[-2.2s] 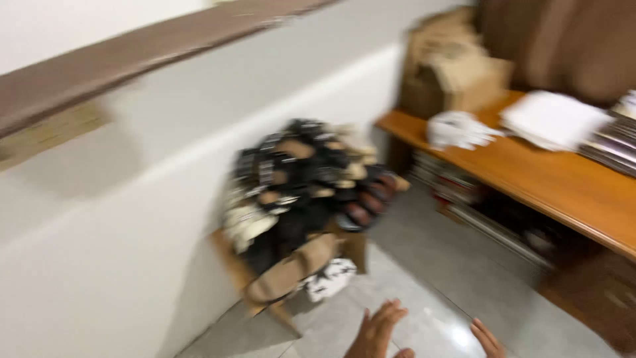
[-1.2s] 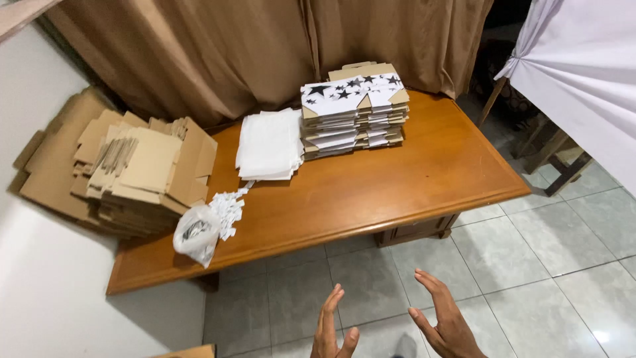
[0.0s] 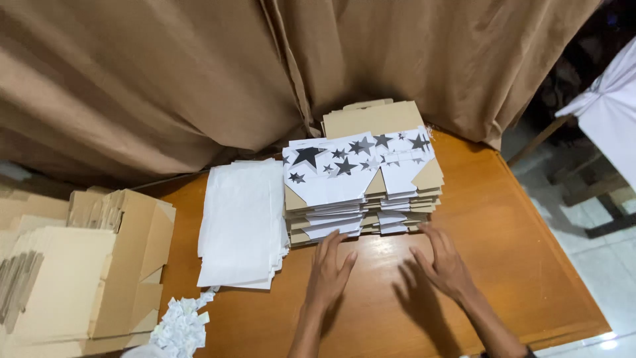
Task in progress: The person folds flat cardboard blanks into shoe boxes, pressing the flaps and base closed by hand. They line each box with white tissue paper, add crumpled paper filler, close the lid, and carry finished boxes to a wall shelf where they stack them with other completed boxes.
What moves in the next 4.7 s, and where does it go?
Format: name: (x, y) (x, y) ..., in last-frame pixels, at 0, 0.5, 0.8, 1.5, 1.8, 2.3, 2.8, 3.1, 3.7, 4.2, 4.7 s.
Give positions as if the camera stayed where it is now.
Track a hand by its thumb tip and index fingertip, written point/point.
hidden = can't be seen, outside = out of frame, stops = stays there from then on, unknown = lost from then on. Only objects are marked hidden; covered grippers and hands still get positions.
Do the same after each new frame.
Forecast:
star-patterned cardboard shoe box: (360, 164) (357, 159) (357, 158) (354, 146) (351, 138) (360, 200) (298, 348) outside outside outside (250, 347)
left hand: (354, 253)/(345, 236) (347, 202)/(345, 185) (344, 200)/(346, 187) (333, 159)/(336, 155) (331, 129)/(329, 131) (301, 187)/(296, 184) outside outside outside outside (203, 344)/(203, 346)
right hand: (414, 250)/(421, 226) (395, 196)/(397, 179) (396, 193)/(394, 183) (397, 201)/(402, 189) (374, 233)/(383, 214) (379, 245)/(380, 243) (358, 319)/(354, 310) outside outside/(288, 340) (279, 350)/(274, 304) (267, 342)/(268, 305)

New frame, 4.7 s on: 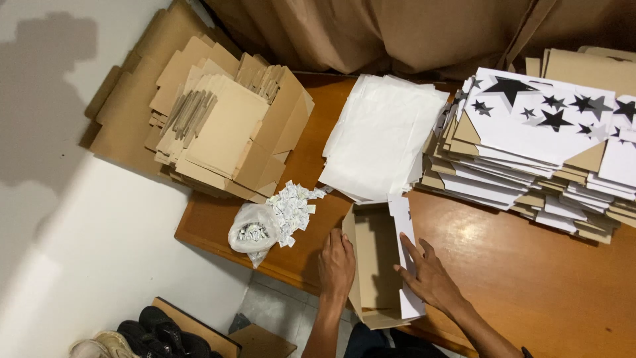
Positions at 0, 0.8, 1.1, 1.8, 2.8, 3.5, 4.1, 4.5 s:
star-patterned cardboard shoe box: (383, 262) (381, 264) (386, 264) (387, 266) (395, 247) (408, 248) stops
left hand: (345, 235)/(342, 236) (365, 228)/(360, 193) (367, 204)/(358, 188) (384, 235)/(369, 205) (362, 210)/(334, 183) (359, 220)/(354, 218) (355, 236)/(348, 227) (365, 243)/(357, 235)
right hand: (394, 265)/(404, 233) (383, 270)/(396, 235) (385, 272)/(396, 236) (392, 269)/(402, 233) (416, 266)/(407, 226) (469, 267)/(492, 237) (445, 307)/(472, 263) (457, 313)/(456, 262)

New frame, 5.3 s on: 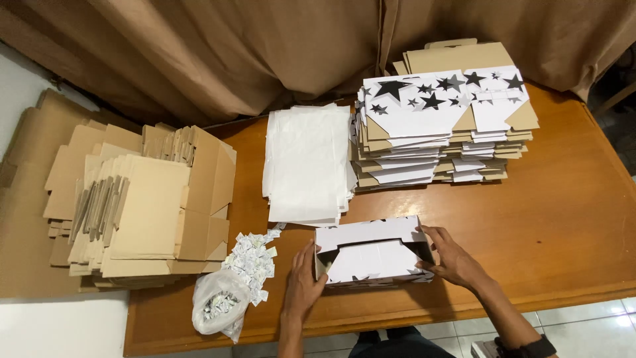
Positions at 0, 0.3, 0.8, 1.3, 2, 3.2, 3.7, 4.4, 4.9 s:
left hand: (324, 273)/(317, 246) (328, 289)/(322, 252) (343, 282)/(329, 250) (349, 283)/(331, 251) (351, 291)/(333, 248) (349, 293)/(340, 261) (346, 294)/(339, 266) (346, 276)/(315, 249) (349, 284)/(311, 254)
right hand: (414, 266)/(419, 227) (417, 261)/(428, 225) (417, 274)/(405, 236) (421, 278)/(395, 247) (412, 293)/(396, 258) (405, 288)/(393, 256) (405, 288)/(393, 256) (404, 274)/(401, 244) (416, 271)/(434, 245)

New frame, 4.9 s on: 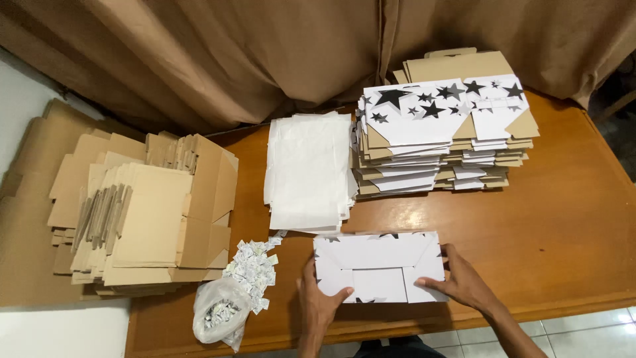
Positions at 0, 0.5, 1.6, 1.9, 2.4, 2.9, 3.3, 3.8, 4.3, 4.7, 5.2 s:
star-patterned cardboard shoe box: (379, 266) (385, 232) (383, 255) (391, 250) (410, 255) (406, 254) (397, 240) (396, 248) (397, 252) (401, 238) (399, 240)
left hand: (352, 291)/(314, 260) (338, 277)/(302, 243) (332, 258)/(313, 243) (349, 258)/(336, 242) (395, 307)/(393, 308) (347, 227)/(342, 221) (353, 251)/(341, 239) (336, 271)/(342, 249) (342, 227)/(341, 222) (347, 195)/(341, 205) (337, 236)/(332, 230)
right hand: (420, 278)/(438, 252) (444, 260)/(458, 222) (426, 292)/(430, 284) (423, 290)/(435, 265) (436, 284)/(451, 241) (451, 275)/(468, 271) (448, 248)/(461, 229) (462, 250)/(458, 241) (456, 227)/(453, 216) (444, 209)/(448, 212) (454, 228)/(457, 215)

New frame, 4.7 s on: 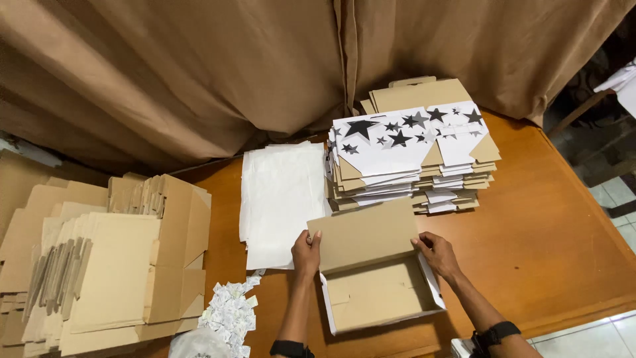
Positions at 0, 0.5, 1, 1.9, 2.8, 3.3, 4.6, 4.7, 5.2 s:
white tissue paper sheet: (283, 203) (283, 203) (283, 203) (283, 203) (271, 208) (259, 203) (382, 291) (385, 293) (387, 297)
left hand: (320, 233)/(315, 243) (312, 276)/(307, 270) (342, 313)/(323, 287) (306, 313)/(272, 302) (280, 267)/(278, 258) (251, 264)/(248, 252) (319, 306)/(320, 309) (319, 304)/(319, 307) (347, 305)/(330, 288)
right hand: (413, 240)/(417, 241) (424, 258)/(426, 245) (419, 297)/(427, 260) (355, 297)/(353, 258) (302, 271)/(284, 250) (288, 251)/(282, 240) (434, 278)/(429, 275) (436, 280)/(434, 277) (434, 291)/(435, 267)

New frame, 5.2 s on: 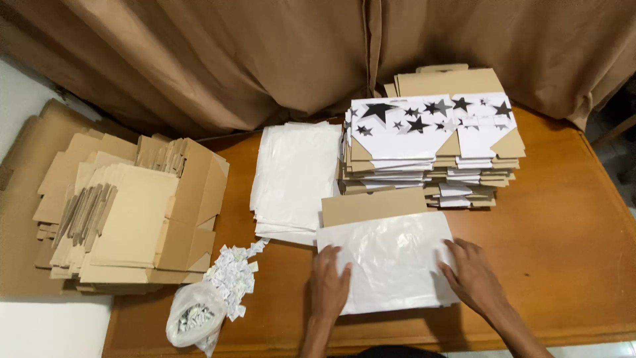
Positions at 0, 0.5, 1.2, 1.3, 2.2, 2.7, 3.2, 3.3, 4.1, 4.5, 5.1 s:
white tissue paper sheet: (388, 263) (383, 262) (386, 270) (387, 269) (388, 267) (384, 276) (383, 266) (381, 263) (392, 250) stops
small white sachet: hidden hidden hidden hidden hidden hidden hidden hidden (259, 272) (265, 269) (290, 247)
left hand: (349, 265)/(335, 247) (367, 290)/(361, 255) (376, 295)/(371, 250) (376, 296)/(372, 249) (365, 271)/(371, 250) (356, 291)/(366, 255) (357, 262)/(355, 249) (333, 258)/(330, 248) (280, 283)/(267, 276) (272, 282)/(265, 274) (296, 250)/(290, 245)
right hand: (441, 266)/(446, 243) (410, 278)/(383, 253) (415, 275)/(392, 244) (414, 280)/(394, 243) (416, 266)/(399, 248) (408, 277)/(395, 250) (381, 258)/(378, 247) (359, 261)/(357, 250) (264, 272)/(264, 264) (261, 272)/(263, 266) (293, 251)/(289, 246)

